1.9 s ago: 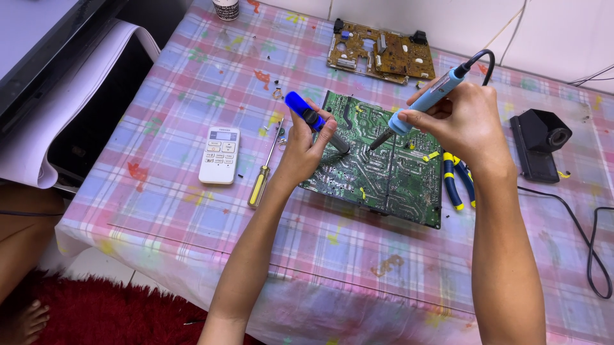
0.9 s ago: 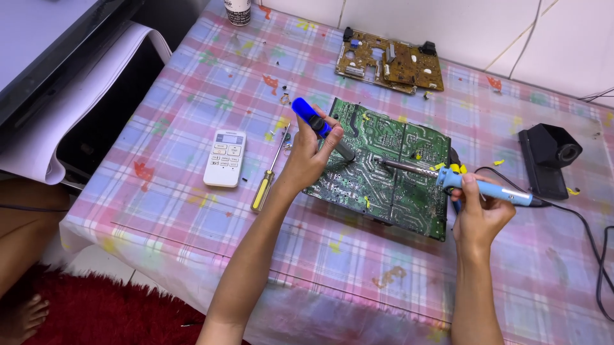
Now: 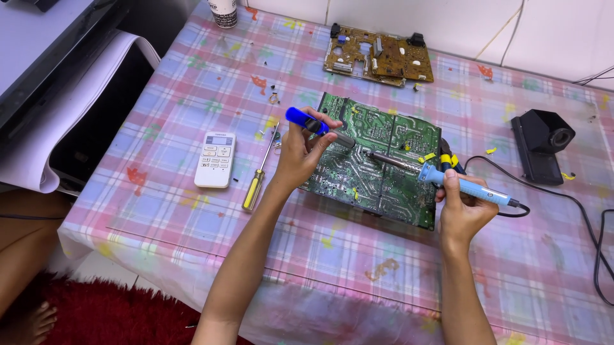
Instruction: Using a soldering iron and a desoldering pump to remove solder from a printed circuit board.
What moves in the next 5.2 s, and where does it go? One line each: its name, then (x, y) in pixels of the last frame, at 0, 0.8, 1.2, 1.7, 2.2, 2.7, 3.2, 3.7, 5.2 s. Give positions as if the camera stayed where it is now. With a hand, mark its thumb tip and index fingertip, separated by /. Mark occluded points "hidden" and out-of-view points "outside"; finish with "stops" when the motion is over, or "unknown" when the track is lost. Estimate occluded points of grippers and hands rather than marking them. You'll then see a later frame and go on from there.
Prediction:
left hand: (334, 133)/(320, 119) (337, 137)/(327, 122) stops

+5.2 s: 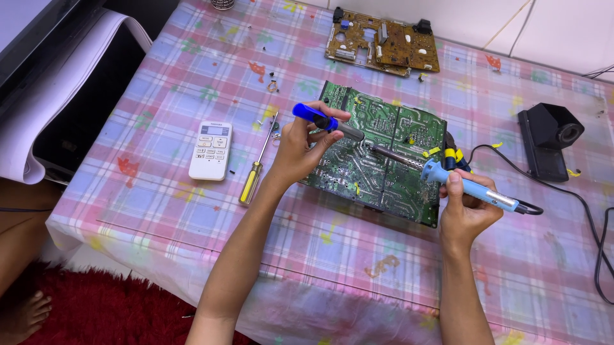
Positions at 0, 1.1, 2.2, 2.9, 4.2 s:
light blue soldering iron: (446, 176) (436, 130) (431, 120) (429, 120) (440, 132)
blue and grey desoldering pump: (327, 123) (319, 116) (316, 113) (317, 115) (324, 118)
left hand: (340, 131)/(330, 115) (333, 126)/(321, 107) (329, 120)/(315, 105) (329, 122)/(316, 106) (334, 124)/(321, 109)
right hand: (453, 170)/(457, 171) (423, 122)/(430, 129) (416, 120)/(425, 113) (414, 119)/(422, 113) (429, 130)/(436, 126)

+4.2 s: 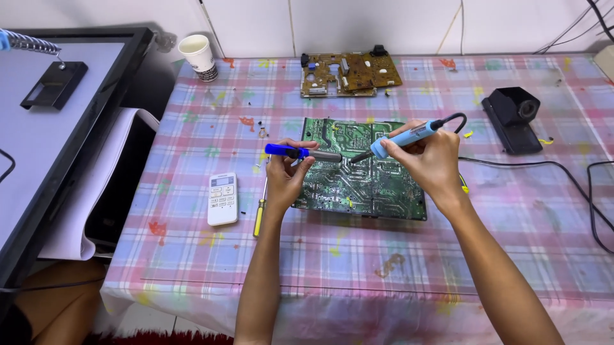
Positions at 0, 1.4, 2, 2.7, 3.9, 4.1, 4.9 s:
light blue soldering iron: (396, 142) (421, 166) (420, 167) (447, 164) (426, 153) (419, 131) (393, 104)
blue and grey desoldering pump: (302, 153) (308, 155) (310, 157) (358, 126) (258, 175) (258, 165) (255, 163)
left hand: (312, 156)/(298, 147) (318, 158)/(306, 149) (320, 160)/(308, 151) (364, 141)/(368, 111) (262, 170)/(260, 168) (259, 165)/(245, 172) (264, 160)/(252, 153)
right hand: (387, 142)/(392, 138) (419, 156)/(424, 159) (421, 158)/(424, 160) (454, 155)/(456, 162) (428, 144)/(430, 146) (420, 120)/(424, 127) (385, 102)/(391, 105)

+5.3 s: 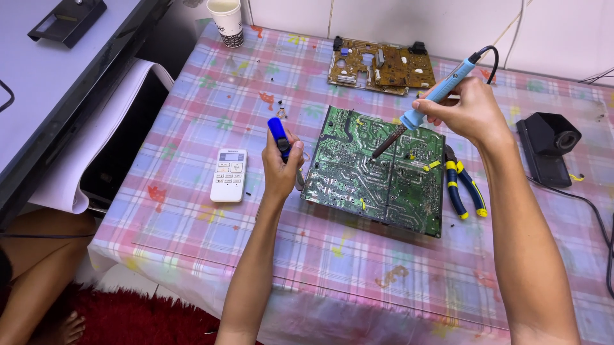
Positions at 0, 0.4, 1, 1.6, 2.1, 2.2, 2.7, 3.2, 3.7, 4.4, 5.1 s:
light blue soldering iron: (426, 106) (421, 103) (421, 103) (412, 105) (408, 105) (408, 104) (415, 107) (420, 108) (421, 109) (427, 108) (428, 109)
blue and grey desoldering pump: (285, 149) (287, 152) (280, 144) (285, 136) (278, 133) (279, 132) (322, 148) (329, 153) (333, 155) (316, 146) (334, 154)
left hand: (300, 141)/(293, 142) (303, 144)/(296, 149) (293, 143)/(286, 130) (291, 136)/(274, 115) (288, 136)/(267, 117) (287, 136)/(271, 118) (330, 155)/(318, 140) (338, 160)/(327, 146) (341, 162)/(332, 146) (327, 152)/(317, 137) (340, 160)/(333, 146)
right hand: (416, 105)/(419, 107) (408, 104)/(422, 109) (410, 105)/(414, 100) (403, 110)/(405, 101) (401, 111)/(400, 101) (400, 111)/(399, 101) (409, 111)/(408, 103) (415, 111)/(414, 103) (417, 109)/(416, 101) (421, 107)/(422, 104) (422, 107)/(424, 104)

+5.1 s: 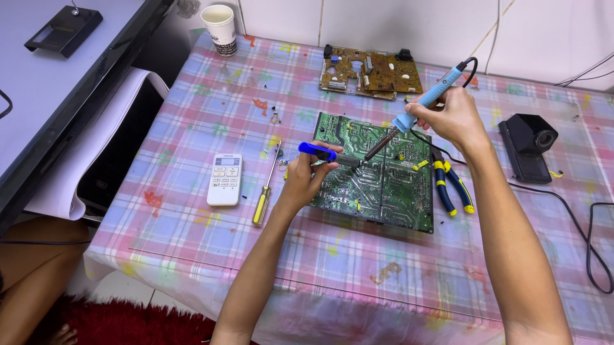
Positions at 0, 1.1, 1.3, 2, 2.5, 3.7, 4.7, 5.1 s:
light blue soldering iron: (415, 111) (487, 143) (491, 155) (492, 183) (502, 189) (487, 178) (437, 181) (428, 178)
blue and grey desoldering pump: (328, 155) (369, 118) (334, 115) (298, 143) (297, 142) (298, 141) (292, 139) (289, 140)
left hand: (334, 161)/(326, 148) (373, 127)/(370, 107) (342, 125)/(336, 109) (308, 147)/(294, 134) (307, 147)/(293, 135) (310, 146)/(297, 133) (305, 141)/(291, 132) (303, 140)/(287, 131)
right hand: (410, 109)/(412, 106) (492, 132)/(494, 136) (498, 148)/(500, 153) (492, 178)/(495, 181) (508, 182)/(509, 187) (493, 174)/(496, 175) (438, 173)/(440, 178) (425, 169)/(430, 174)

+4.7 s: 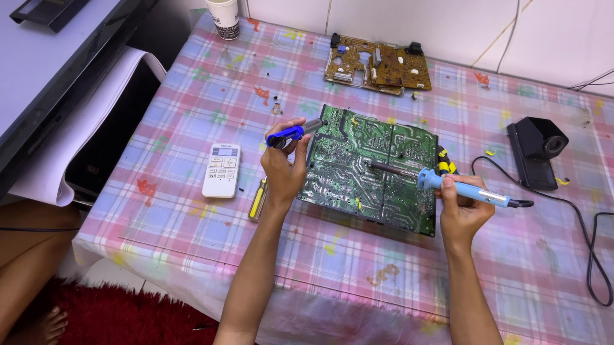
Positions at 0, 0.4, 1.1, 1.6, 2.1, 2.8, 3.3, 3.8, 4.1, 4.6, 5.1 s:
light blue soldering iron: (444, 183) (435, 180) (406, 133) (432, 144) (448, 165) (450, 135) (430, 115) (427, 125) (425, 122) (429, 120) (412, 103)
blue and grey desoldering pump: (295, 132) (292, 133) (269, 129) (264, 132) (276, 145) (284, 157) (275, 147) (264, 148) (263, 146) (262, 144) (270, 139)
left hand: (308, 135)/(294, 124) (306, 133)/(290, 123) (281, 130)/(264, 120) (275, 131)/(264, 125) (291, 143)/(281, 154) (294, 156)/(285, 165) (273, 147)/(257, 153) (274, 143)/(267, 136) (277, 146)/(266, 138) (275, 141)/(263, 136) (284, 137)/(273, 124)
right hand: (446, 176)/(447, 180) (432, 171)/(437, 176) (395, 137)/(399, 131) (428, 135)/(432, 139) (456, 155)/(455, 161) (450, 124)/(449, 132) (425, 106)/(429, 112) (416, 114)/(423, 122) (418, 110)/(425, 119) (427, 106)/(428, 114) (404, 102)/(411, 105)

